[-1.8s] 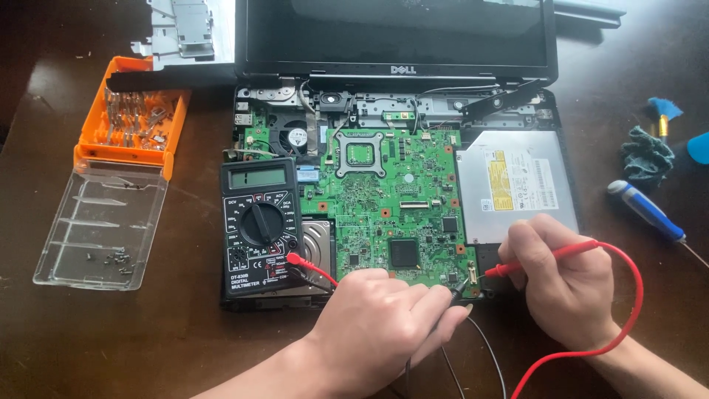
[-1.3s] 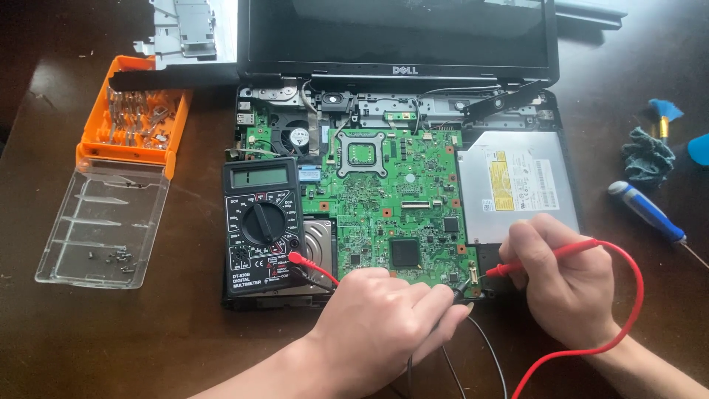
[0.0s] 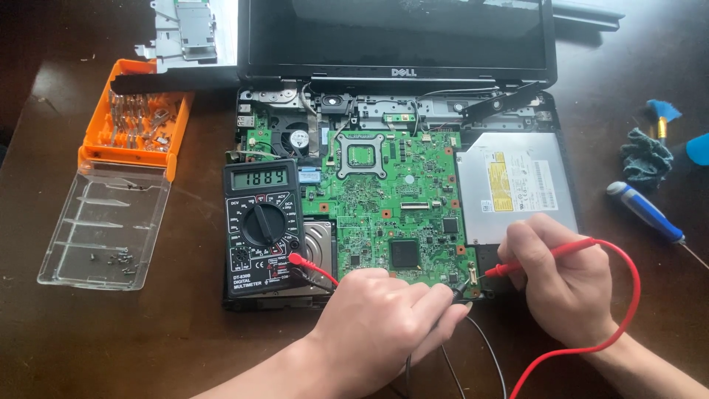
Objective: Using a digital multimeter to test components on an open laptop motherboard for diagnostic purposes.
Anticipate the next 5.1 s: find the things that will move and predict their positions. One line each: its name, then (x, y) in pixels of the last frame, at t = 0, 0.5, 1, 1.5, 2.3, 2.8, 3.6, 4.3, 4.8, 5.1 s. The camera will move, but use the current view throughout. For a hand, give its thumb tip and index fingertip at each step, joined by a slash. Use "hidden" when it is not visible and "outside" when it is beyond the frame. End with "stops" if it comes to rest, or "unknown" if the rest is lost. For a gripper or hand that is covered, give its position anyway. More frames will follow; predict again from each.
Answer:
red multimeter probe: (530, 260) (530, 259) (532, 256) (532, 256) (531, 269) (494, 277) (492, 277) stops
black multimeter probe: (456, 296) (453, 293) (453, 292) (454, 292) (425, 291) (420, 287) (413, 283) stops
left hand: (463, 303)/(422, 319) (463, 302)/(422, 315) (462, 302)/(422, 316) (462, 301)/(422, 315) (441, 297)/(400, 314) (437, 298)/(408, 284) (429, 282)/(390, 311) (434, 287)/(395, 304) (430, 282)/(388, 313) (429, 280)/(388, 311)
right hand: (519, 225)/(508, 269) (521, 222)/(507, 266) (527, 221)/(505, 261) (524, 222)/(510, 269) (493, 253)/(490, 267) (466, 283)/(467, 270) stops

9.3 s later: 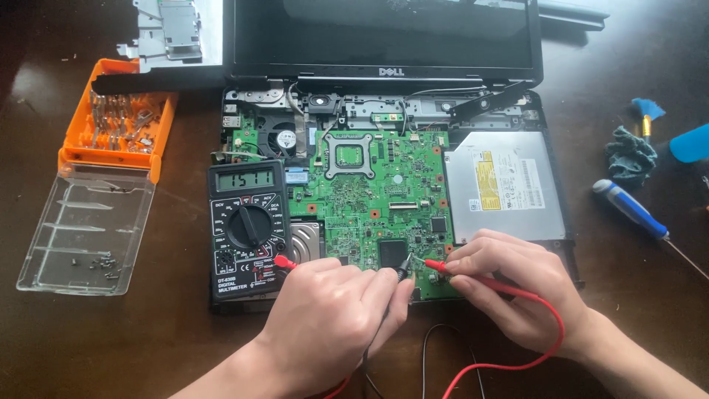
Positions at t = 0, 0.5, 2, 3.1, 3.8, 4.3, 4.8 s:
red multimeter probe: (474, 278) (474, 279) (474, 279) (474, 279) (478, 281) (495, 286) (491, 287)
right hand: (456, 281)/(449, 273) (457, 282)/(453, 276) (456, 283)/(451, 274) (457, 282)/(449, 275) (458, 283)/(456, 278) (468, 277)/(474, 286) (466, 282)/(470, 285)

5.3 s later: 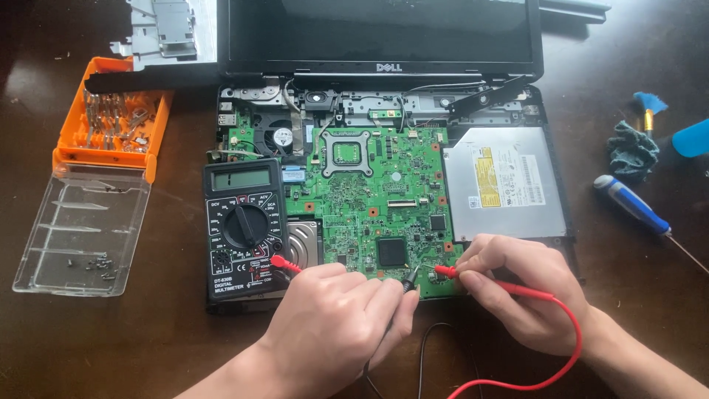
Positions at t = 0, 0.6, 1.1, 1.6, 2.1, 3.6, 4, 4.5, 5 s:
left hand: (416, 292)/(374, 321) (414, 289)/(373, 321) (418, 290)/(376, 317) (419, 290)/(376, 317) (417, 290)/(374, 317) (417, 290)/(374, 317) (421, 292)/(378, 318) (419, 282)/(381, 305) (418, 281)/(377, 307)
right hand: (468, 277)/(471, 284) (466, 280)/(470, 284) (466, 280)/(470, 285) (464, 280)/(471, 285) (466, 278)/(476, 286) (466, 278)/(480, 287) (469, 273)/(473, 280) (462, 272)/(462, 271) (462, 273)/(459, 270)

